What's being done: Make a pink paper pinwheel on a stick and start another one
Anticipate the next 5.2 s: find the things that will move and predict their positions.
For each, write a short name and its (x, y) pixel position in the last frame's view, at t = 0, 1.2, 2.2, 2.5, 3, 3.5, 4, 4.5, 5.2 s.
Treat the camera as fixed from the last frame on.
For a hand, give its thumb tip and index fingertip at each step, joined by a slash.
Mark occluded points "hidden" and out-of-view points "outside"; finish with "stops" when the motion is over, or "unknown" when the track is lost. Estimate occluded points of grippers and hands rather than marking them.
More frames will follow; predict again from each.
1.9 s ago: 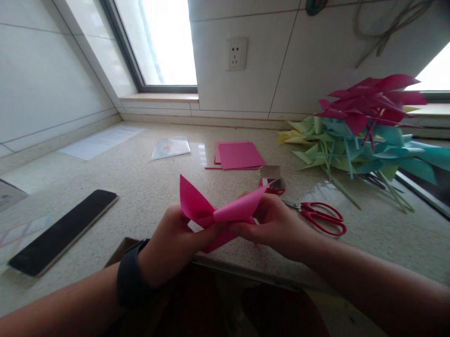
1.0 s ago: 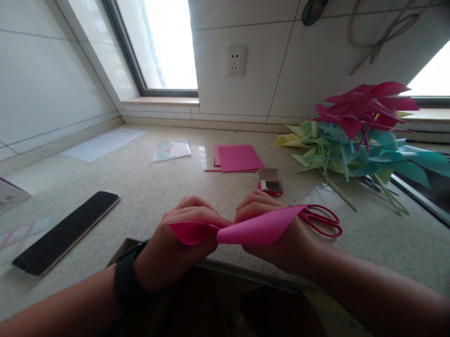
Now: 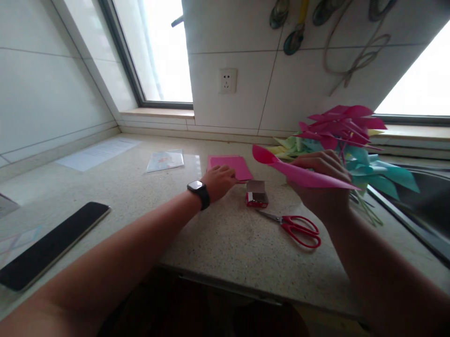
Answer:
pink paper pinwheel head: (290, 171) (260, 190) (243, 207) (243, 206) (245, 207) (242, 203) (244, 209) stops
thin pink stick: (236, 182) (219, 174) (200, 191) (201, 191) (200, 194) (216, 182) (230, 195) (226, 196) (235, 199)
left hand: (234, 182)/(239, 184) (217, 178)/(218, 182) (206, 174)/(210, 169) (206, 175)/(209, 170) (209, 176)/(208, 172) (219, 186)/(224, 184) (227, 199)/(237, 194) (230, 204)/(240, 198) (229, 206)/(249, 198)
right hand: (285, 175)/(289, 171) (273, 194)/(264, 189) (257, 213)/(247, 207) (260, 210)/(248, 206) (257, 209)/(249, 205) (261, 205)/(249, 204) (255, 204)/(250, 205) (254, 205)/(248, 205) (254, 207)/(247, 205)

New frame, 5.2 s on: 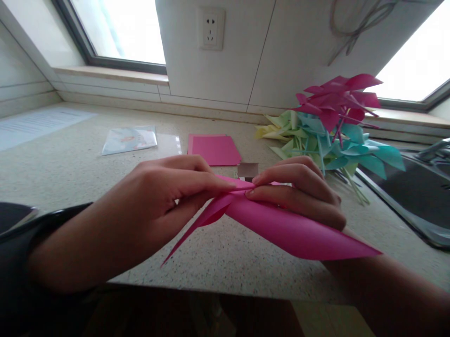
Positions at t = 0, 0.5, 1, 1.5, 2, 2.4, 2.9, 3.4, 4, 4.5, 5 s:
pink paper pinwheel head: (239, 202) (238, 202) (239, 203) (238, 203) (240, 204) (239, 204) (239, 204) (241, 210) (243, 214) (243, 220) (233, 202)
left hand: (222, 201)/(252, 186) (222, 197)/(247, 188) (223, 200)/(247, 196) (222, 203)/(252, 193) (222, 204)/(253, 194) (224, 204)/(256, 193) (228, 207)/(247, 209) (221, 215)/(251, 216) (224, 216)/(260, 205) (214, 218)/(256, 213) (220, 228)/(234, 214)
right hand: (257, 199)/(247, 197) (258, 199)/(246, 196) (262, 200)/(246, 197) (256, 204)/(248, 201) (259, 203)/(248, 201) (254, 204)/(249, 201) (258, 201)/(250, 208) (260, 204)/(253, 214) (268, 200)/(257, 216) (272, 209)/(266, 216) (245, 206)/(252, 191)

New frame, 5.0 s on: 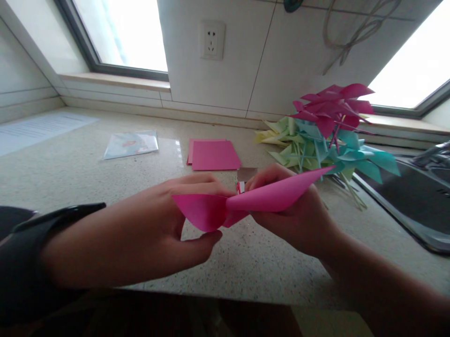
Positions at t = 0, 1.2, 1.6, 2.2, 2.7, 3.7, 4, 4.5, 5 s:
pink paper pinwheel head: (233, 207) (236, 205) (231, 194) (233, 195) (232, 191) (248, 232) (248, 233) (244, 232) (249, 213)
thin pink stick: hidden (189, 193) (213, 186) (216, 188) (210, 181) (137, 199) (140, 201) (145, 201) (181, 193)
left hand: (222, 233)/(235, 218) (211, 199)/(224, 201) (207, 190)/(219, 189) (209, 193)/(219, 192) (207, 190)/(219, 184) (237, 228)/(246, 220) (239, 237)/(249, 224) (237, 241)/(253, 226) (228, 217)/(232, 200)
right hand: (245, 211)/(252, 196) (253, 208)/(250, 209) (258, 192)/(247, 187) (263, 193)/(253, 190) (275, 208)/(252, 170) (258, 204)/(254, 219) (250, 205)/(251, 217) (249, 205)/(246, 215) (254, 199)/(257, 207)

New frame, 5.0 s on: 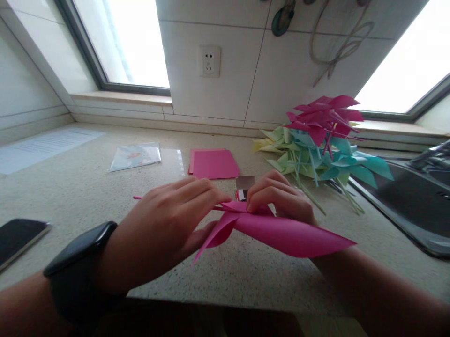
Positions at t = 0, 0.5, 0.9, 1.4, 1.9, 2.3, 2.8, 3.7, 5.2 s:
pink paper pinwheel head: (245, 220) (241, 179) (236, 164) (234, 165) (237, 168) (224, 160) (196, 144) (197, 144) (208, 136)
thin pink stick: (183, 203) (212, 193) (201, 209) (215, 219) (218, 224) (216, 218) (214, 203) (210, 184) (222, 187)
left hand: (226, 224)/(230, 208) (209, 198)/(211, 200) (217, 199)/(217, 205) (225, 207)/(227, 208) (229, 212)/(230, 213) (224, 204)/(226, 205) (216, 190)/(217, 189) (217, 196)/(222, 190) (195, 172)/(193, 181)
right hand: (249, 206)/(252, 214) (251, 183)/(255, 172) (294, 151)/(278, 155) (270, 162)/(259, 171) (250, 174)/(252, 183) (257, 169)/(249, 182) (220, 224)/(221, 229) (216, 223)/(224, 225) (224, 212)/(228, 216)

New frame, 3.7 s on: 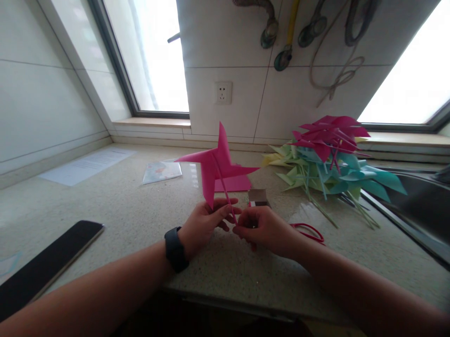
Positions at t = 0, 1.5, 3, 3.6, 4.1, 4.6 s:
pink paper pinwheel head: (217, 165) (225, 158) (244, 132) (369, 87) (355, 103) (343, 116)
thin pink stick: (227, 197) (237, 199) (251, 183) (374, 129) hidden hidden
left hand: (234, 206)/(237, 202) (216, 187)/(214, 194) (227, 205)/(230, 219) (228, 213)/(226, 223) (228, 213)/(226, 221) (229, 219)/(228, 216)
right hand: (233, 230)/(240, 233) (239, 220)/(243, 225) (252, 200)/(253, 205) (362, 136)/(360, 135) unknown

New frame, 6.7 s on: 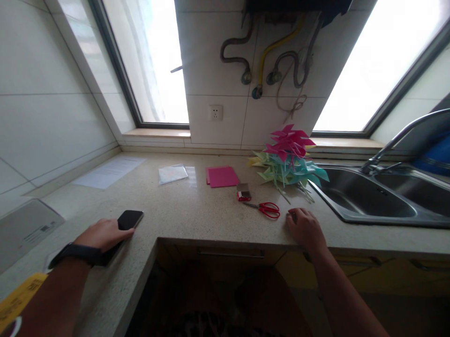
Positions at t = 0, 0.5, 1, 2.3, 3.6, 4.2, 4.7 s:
black smartphone: hidden hidden (113, 222) (133, 214) (140, 210) (145, 212) (142, 216)

